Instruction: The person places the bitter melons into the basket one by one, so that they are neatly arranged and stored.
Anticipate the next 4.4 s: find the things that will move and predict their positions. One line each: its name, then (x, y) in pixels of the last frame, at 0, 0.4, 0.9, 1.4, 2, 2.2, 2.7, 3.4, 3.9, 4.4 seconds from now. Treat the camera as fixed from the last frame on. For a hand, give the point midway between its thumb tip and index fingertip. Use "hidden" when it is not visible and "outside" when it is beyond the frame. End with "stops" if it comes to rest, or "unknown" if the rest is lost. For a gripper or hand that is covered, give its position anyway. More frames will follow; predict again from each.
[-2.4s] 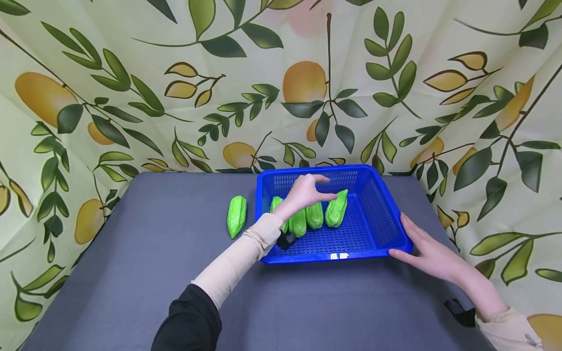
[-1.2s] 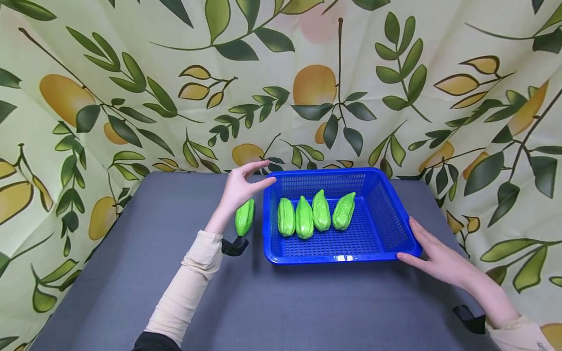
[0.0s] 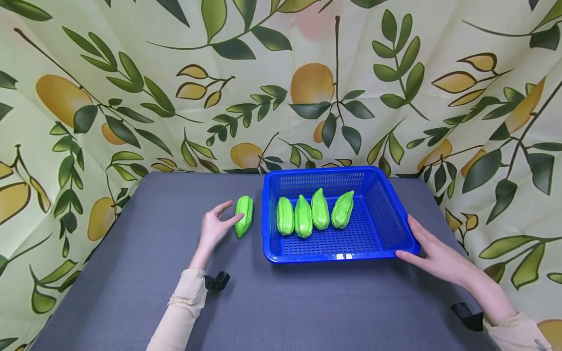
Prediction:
green bitter melon: (243, 215) (243, 215) (243, 215) (243, 215) (244, 212) (238, 208) (230, 196) (234, 177) (247, 169) (274, 162)
left hand: (238, 209) (238, 213) (239, 216) (242, 217) (243, 216) (237, 212) (228, 199) (233, 181) (247, 173) (273, 165)

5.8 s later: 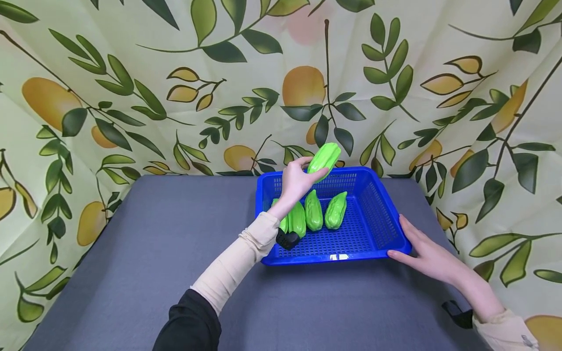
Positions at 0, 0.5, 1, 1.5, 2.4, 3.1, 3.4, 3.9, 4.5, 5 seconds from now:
green bitter melon: (323, 162) (339, 169) (350, 180) (354, 188) (356, 195) (357, 200) (361, 210) stops
left hand: (325, 164) (342, 170) (353, 181) (357, 189) (360, 201) (360, 208) (362, 206) (361, 193) (344, 184) (327, 177)

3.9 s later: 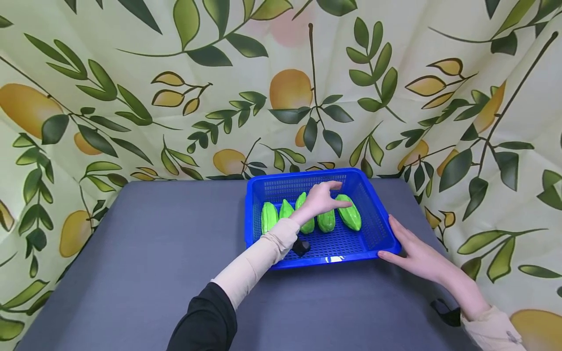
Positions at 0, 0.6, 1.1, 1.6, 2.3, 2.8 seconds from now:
left hand: (350, 195) (332, 185) (315, 179) (299, 174) (269, 176) (243, 179)

